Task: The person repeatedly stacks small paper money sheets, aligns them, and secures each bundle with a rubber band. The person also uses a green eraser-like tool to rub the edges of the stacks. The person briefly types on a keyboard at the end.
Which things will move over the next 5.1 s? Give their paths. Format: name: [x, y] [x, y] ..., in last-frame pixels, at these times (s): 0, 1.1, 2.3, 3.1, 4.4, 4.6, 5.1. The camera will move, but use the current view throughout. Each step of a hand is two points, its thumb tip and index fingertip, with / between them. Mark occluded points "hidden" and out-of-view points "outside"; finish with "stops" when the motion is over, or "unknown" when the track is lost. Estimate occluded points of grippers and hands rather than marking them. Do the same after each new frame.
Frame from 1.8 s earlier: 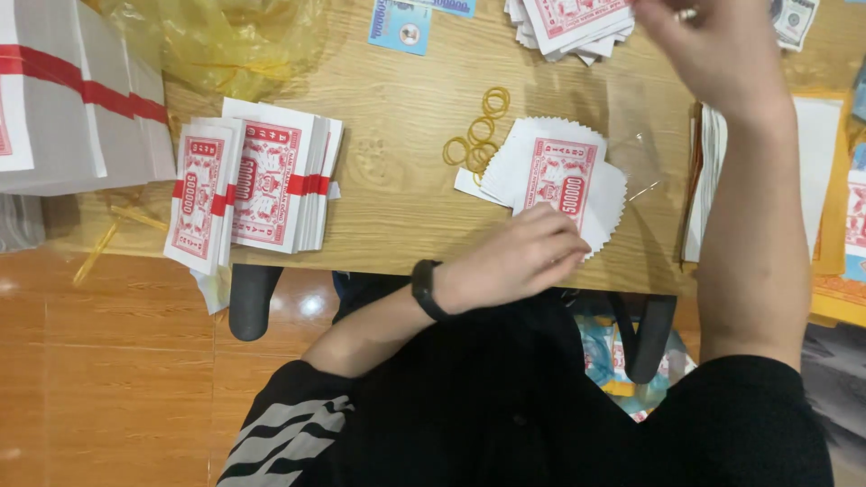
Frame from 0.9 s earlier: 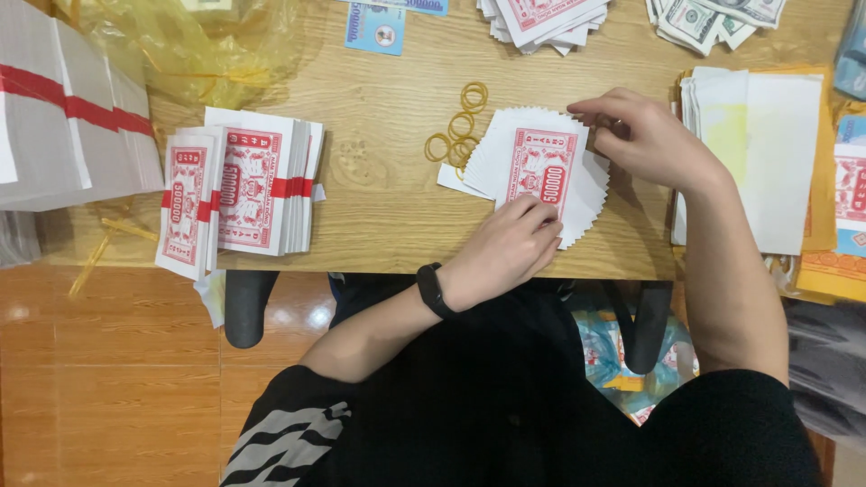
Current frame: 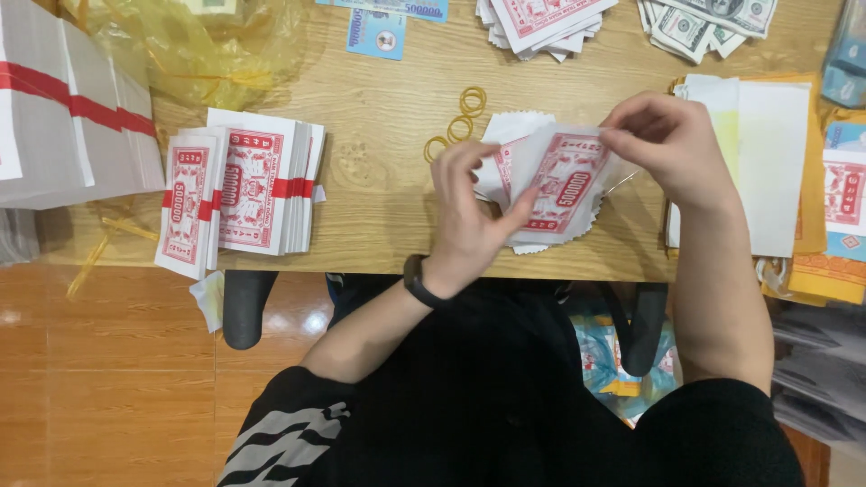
red-printed paper money batch: [564, 183] [409, 93] [542, 13] stops
red-printed paper money batch: hidden [536, 183] [536, 183] [535, 179] [543, 182] [558, 173] [527, 162]
left hand: [532, 192]/[492, 148] [363, 102]/[379, 85] [517, 182]/[519, 192] [560, 226]/[542, 232] [542, 204]/[536, 192] [502, 149]/[498, 117] [483, 133]/[493, 132]
right hand: [600, 136]/[607, 131] [440, 108]/[423, 66] [613, 10]/[617, 26] [575, 108]/[537, 106] [560, 140]/[579, 104] [591, 127]/[616, 89] [566, 114]/[593, 78]

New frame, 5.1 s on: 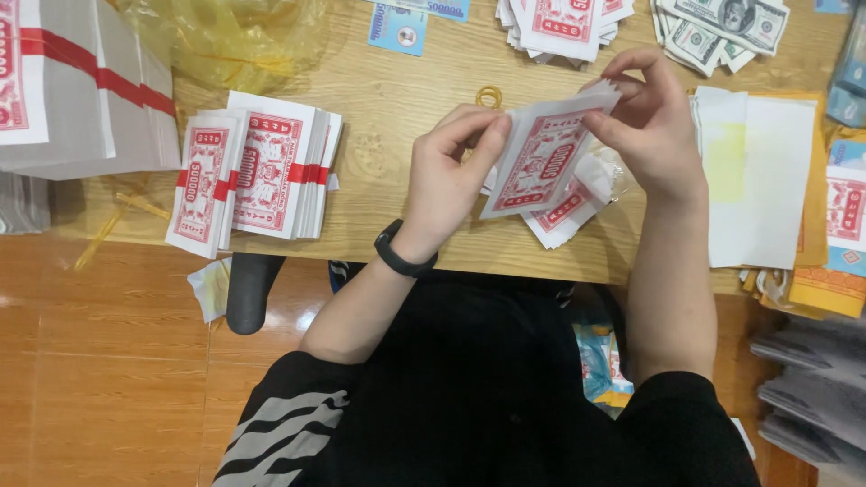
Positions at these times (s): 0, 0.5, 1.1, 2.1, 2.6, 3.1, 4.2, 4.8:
red-printed paper money batch: [545, 157] [447, 98] [433, 52] [569, 16] stops
red-printed paper money batch: [566, 206] [566, 206] [566, 206] [535, 169] [609, 145] [588, 162] [562, 178] [562, 185]
left hand: [505, 125]/[514, 125] [404, 103]/[414, 71] [397, 86]/[395, 77] [554, 224]/[538, 216] [524, 157]/[514, 155] [526, 143]/[531, 131] [521, 132]/[499, 113] [530, 144]/[520, 86]
right hand: [584, 114]/[613, 80] [480, 93]/[487, 68] [500, 75]/[499, 72] [542, 122]/[546, 134] [623, 121]/[621, 98] [605, 136]/[597, 110] [586, 149]/[574, 121] [577, 149]/[574, 114]

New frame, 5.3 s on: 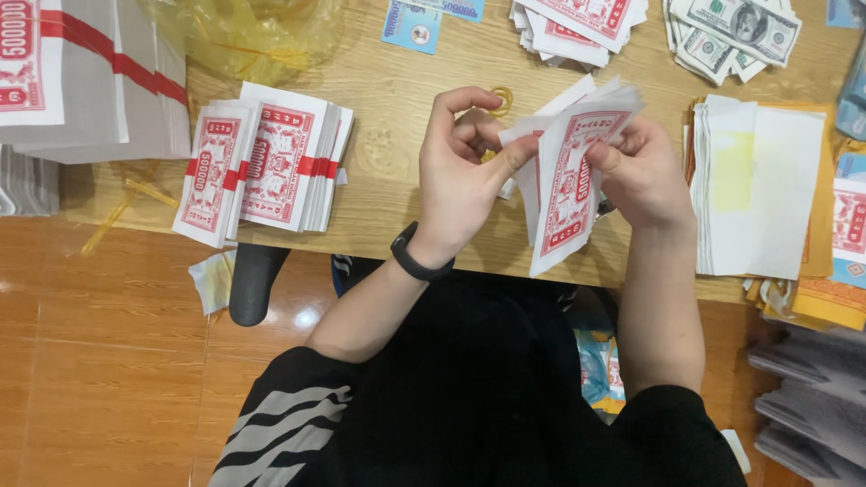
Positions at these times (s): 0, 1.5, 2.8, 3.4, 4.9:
red-printed paper money batch: [574, 176] [563, 173] [562, 169] [561, 172] [571, 66]
left hand: [539, 141]/[495, 106] [511, 134]/[517, 131] [510, 132]/[526, 122] [521, 138]/[531, 132] [528, 105]/[507, 22]
right hand: [589, 151]/[576, 127] [572, 147]/[572, 111] [574, 147]/[576, 112] [565, 148]/[568, 112] [595, 64]/[601, 41]

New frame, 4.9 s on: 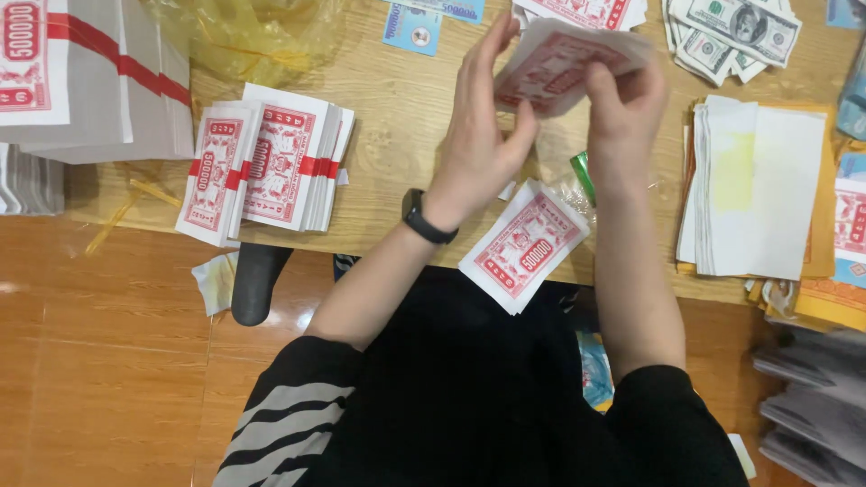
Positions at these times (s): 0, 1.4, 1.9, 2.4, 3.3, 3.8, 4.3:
red-printed paper money batch: [566, 68] hidden [574, 10] stops
red-printed paper money batch: [525, 246] [525, 246] [533, 229] [563, 212] [582, 160] [580, 157] [572, 160]
left hand: [524, 107]/[502, 25] [528, 161]/[534, 154] [530, 268]/[531, 266] [547, 201]/[537, 197] [535, 141]/[540, 138] [531, 139]/[534, 131] [521, 125]/[530, 119]

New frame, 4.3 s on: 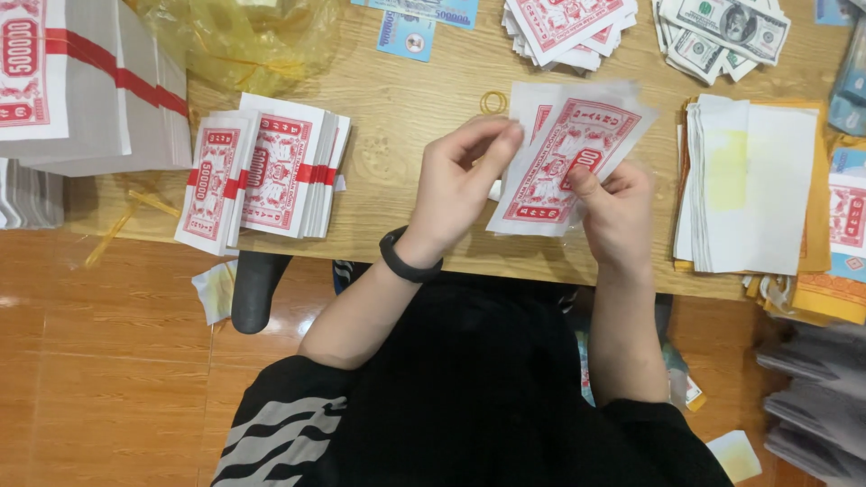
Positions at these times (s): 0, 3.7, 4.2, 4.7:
red-printed paper money batch: [568, 162] outside outside outside
paper money stack with red band: [277, 166] [327, 138] [314, 172] [474, 174]
left hand: [516, 129]/[525, 123] [317, 138]/[310, 111] [386, 156]/[397, 129] [453, 131]/[511, 112]
right hand: [570, 159]/[567, 164] outside outside [528, 214]/[508, 164]

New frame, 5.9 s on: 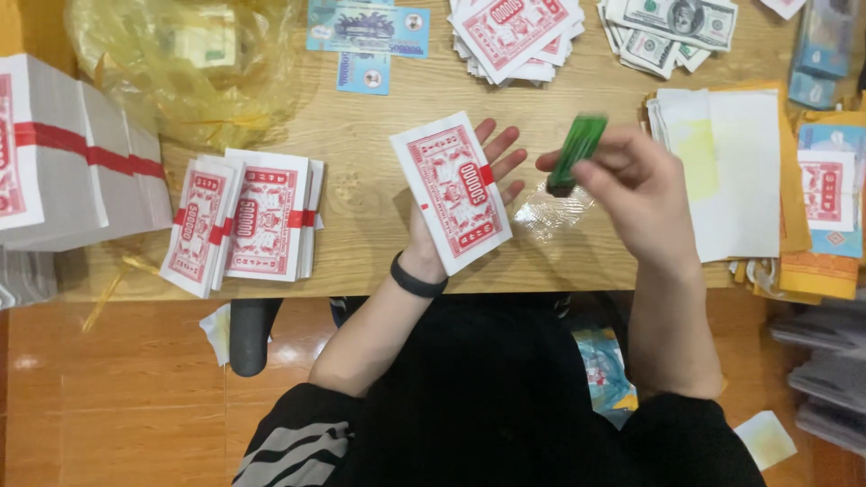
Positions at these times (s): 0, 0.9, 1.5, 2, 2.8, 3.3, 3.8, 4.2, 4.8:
paper money stack with red band: [453, 192] [473, 206] [477, 205] [465, 203] [474, 192] [478, 199] [487, 194] [479, 197] [483, 174]
green lighter: [575, 153] [480, 226] [487, 195] [450, 203] [491, 209] [482, 170] [487, 194] [478, 222] [488, 169]
left hand: [448, 148]/[493, 123] [438, 154]/[526, 153] [434, 140]/[510, 134] [415, 147]/[492, 130] [422, 145]/[499, 131] [432, 152]/[506, 135] [435, 149]/[505, 134] [439, 147]/[504, 132] [434, 138]/[504, 122]
right hand: [577, 165]/[573, 148] [495, 232]/[480, 216] [491, 217]/[488, 188] [452, 216]/[452, 191] [508, 213]/[493, 198] [482, 191]/[490, 167] [494, 214]/[492, 193] [501, 220]/[483, 209] [484, 184]/[496, 160]

